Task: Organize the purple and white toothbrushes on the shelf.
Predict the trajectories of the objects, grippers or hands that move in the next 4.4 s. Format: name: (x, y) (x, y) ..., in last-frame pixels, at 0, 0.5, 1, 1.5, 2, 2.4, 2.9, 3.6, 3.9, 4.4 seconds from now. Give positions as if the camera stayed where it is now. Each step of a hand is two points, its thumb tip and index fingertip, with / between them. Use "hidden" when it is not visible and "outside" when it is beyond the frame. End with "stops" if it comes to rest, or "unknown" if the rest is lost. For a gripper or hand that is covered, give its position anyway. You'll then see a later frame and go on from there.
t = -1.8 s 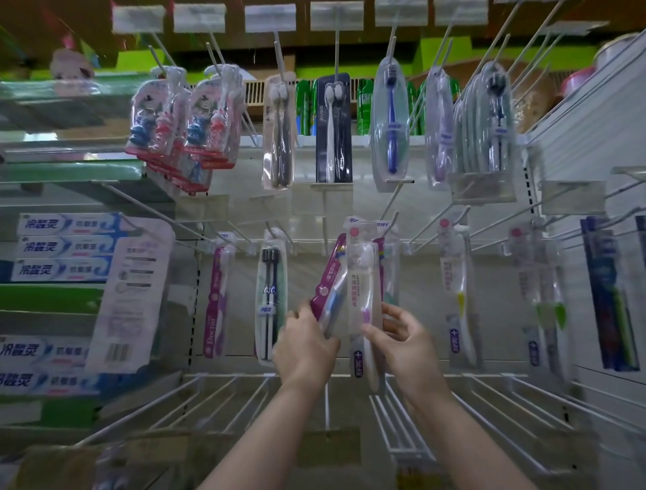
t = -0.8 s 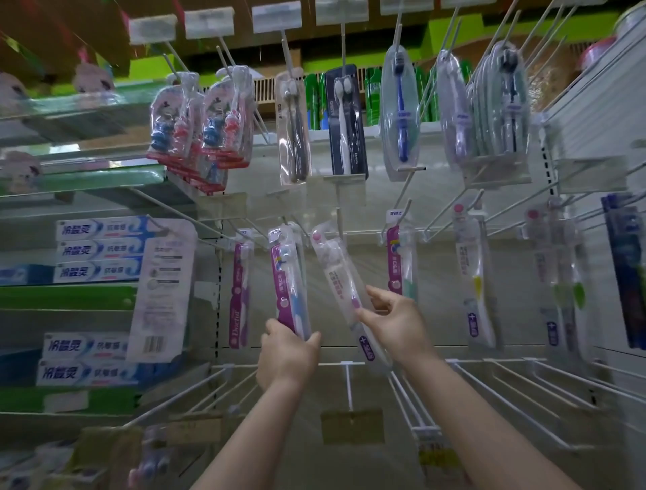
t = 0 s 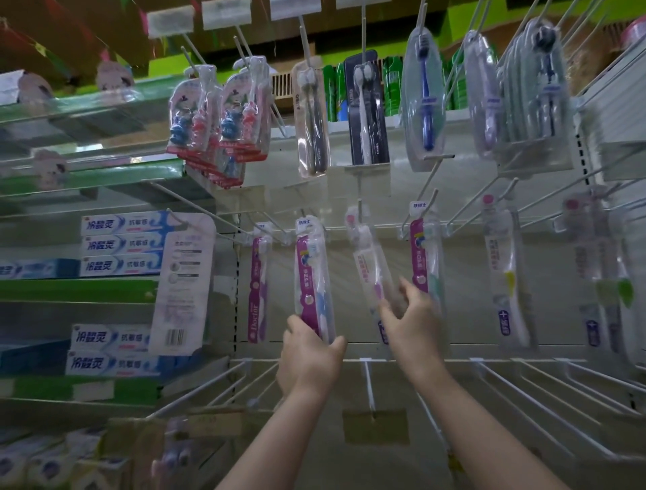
blue toothbrush in purple Doctor pack: (314, 285) (334, 291) (352, 294) (353, 304) (345, 302) (344, 300) (322, 293) (310, 280) (299, 282) (292, 275)
pink and white toothbrush in clear pack: (374, 278) (355, 263) stops
oval two-pack of dark toothbrushes: (309, 278) (309, 278) (307, 282) (306, 285) (293, 280) (264, 282) (261, 300) (241, 312) (229, 312) (236, 305)
left hand: (341, 331)/(309, 324) (358, 336)/(334, 316) (313, 329)/(299, 319) (305, 326)/(310, 335) (295, 306)/(293, 303) (267, 315)/(264, 307) (263, 330)/(259, 325) (243, 339)/(238, 334) (230, 339)/(226, 335) (237, 339)/(235, 333)
right hand: (382, 293)/(397, 274) (337, 307)/(338, 293) (355, 304)/(362, 288) (356, 314)/(361, 302) (346, 312)/(353, 298) (345, 310)/(347, 297) (323, 295)/(325, 294) (311, 281)/(315, 281) (302, 282)/(298, 283) (280, 296)/(290, 276)

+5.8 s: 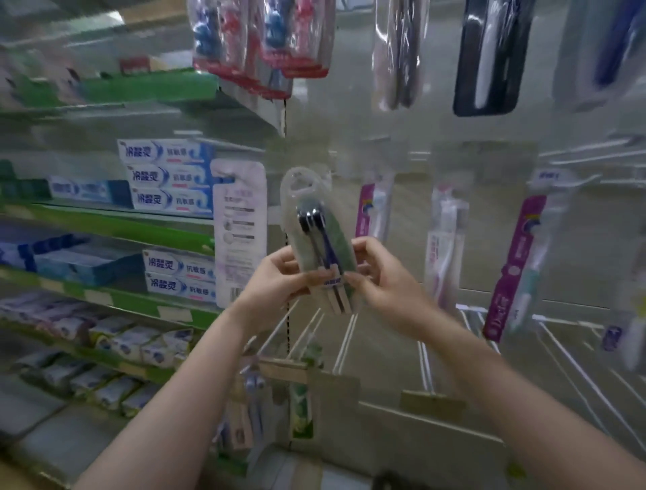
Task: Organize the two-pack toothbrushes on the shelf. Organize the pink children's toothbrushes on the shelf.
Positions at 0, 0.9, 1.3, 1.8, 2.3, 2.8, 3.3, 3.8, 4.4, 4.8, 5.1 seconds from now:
oval two-pack of dark toothbrushes: (320, 242) outside outside outside outside outside outside outside outside hidden hidden
left hand: (329, 280)/(331, 259) outside outside outside outside outside outside outside outside (283, 10)/(288, 8) (196, 57)/(201, 54)
right hand: (341, 271)/(333, 257) outside outside outside outside outside outside outside outside outside (305, 53)/(301, 42)

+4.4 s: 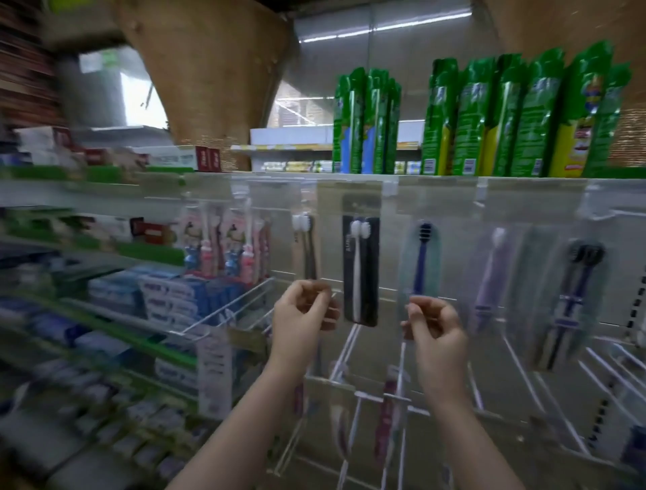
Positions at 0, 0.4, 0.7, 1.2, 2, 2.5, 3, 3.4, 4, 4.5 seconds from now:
pink three-pack of toothbrushes: (215, 372) (215, 372) (215, 372) (215, 372) (207, 372) (194, 381) (160, 377) (131, 361) (167, 313) (213, 309)
left hand: (328, 292)/(331, 293) (225, 296)/(228, 295) (180, 305)/(183, 305) (157, 346)/(160, 344) (200, 353)/(199, 350) (189, 366)/(184, 362) (166, 365)/(168, 366) (137, 334)/(143, 330) (165, 277)/(176, 277) (201, 296)/(209, 293)
right hand: (412, 307)/(411, 302) (301, 307)/(298, 304) (236, 321)/(232, 319) (210, 365)/(208, 363) (222, 359)/(223, 355) (207, 373)/(202, 369) (164, 374)/(165, 372) (145, 362)/(131, 347) (193, 303)/(198, 296) (235, 304)/(240, 298)

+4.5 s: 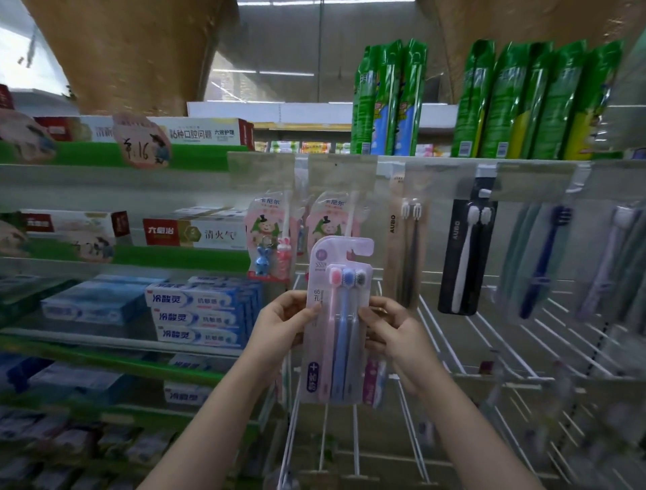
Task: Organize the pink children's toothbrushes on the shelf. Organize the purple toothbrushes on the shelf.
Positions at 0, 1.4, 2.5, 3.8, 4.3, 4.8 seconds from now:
pink three-pack of toothbrushes: (336, 319) outside outside outside outside outside
left hand: (319, 306)/(323, 300) (271, 483)/(273, 469) outside outside/(279, 485) outside outside
right hand: (360, 310)/(357, 302) (297, 481)/(289, 477) outside outside outside outside

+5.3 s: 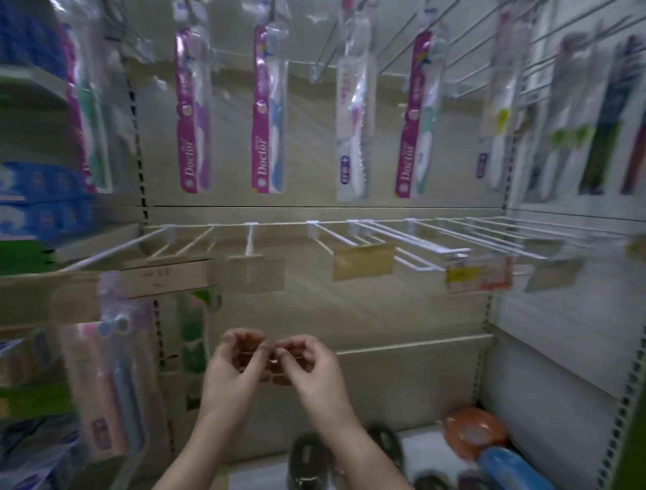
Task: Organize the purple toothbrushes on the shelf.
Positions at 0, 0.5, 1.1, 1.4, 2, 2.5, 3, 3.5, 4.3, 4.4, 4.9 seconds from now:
left hand: (265, 344)/(264, 342) (299, 305)/(303, 302) (260, 181)/(265, 177) (226, 153)/(233, 149) (193, 91)/(195, 87) outside outside outside outside outside outside
right hand: (277, 350)/(277, 350) (303, 312)/(297, 306) (263, 187)/(255, 180) (237, 159)/(231, 150) (210, 93)/(198, 83) outside outside outside outside outside outside

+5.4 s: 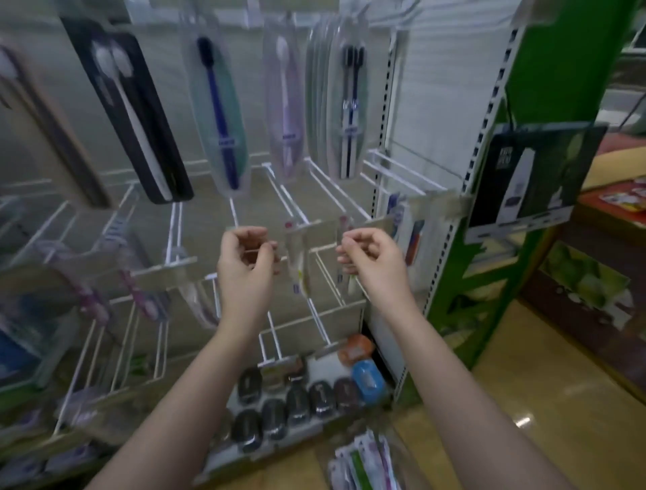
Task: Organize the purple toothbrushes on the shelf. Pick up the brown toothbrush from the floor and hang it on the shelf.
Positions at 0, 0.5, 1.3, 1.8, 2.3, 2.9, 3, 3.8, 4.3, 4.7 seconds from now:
beige AUBO toothbrush two-pack: hidden hidden hidden hidden (352, 489) (355, 487) (356, 481) (355, 441) (350, 425) (356, 416)
left hand: (266, 243)/(265, 232) (317, 357)/(325, 356) (348, 436)/(353, 436) (343, 460)/(347, 463) (344, 485)/(346, 485) (350, 483)/(350, 478) (351, 478)/(348, 473) (351, 448)/(353, 444) (347, 433)/(347, 429) (348, 427)/(352, 425)
right hand: (346, 240)/(345, 239) (384, 349)/(385, 349) (380, 441)/(379, 442) (368, 470)/(366, 472) (352, 489)/(353, 487) (358, 485)/(356, 488) (363, 478)/(358, 475) (359, 439)/(359, 432) (354, 425)/(354, 418) (360, 420)/(360, 414)

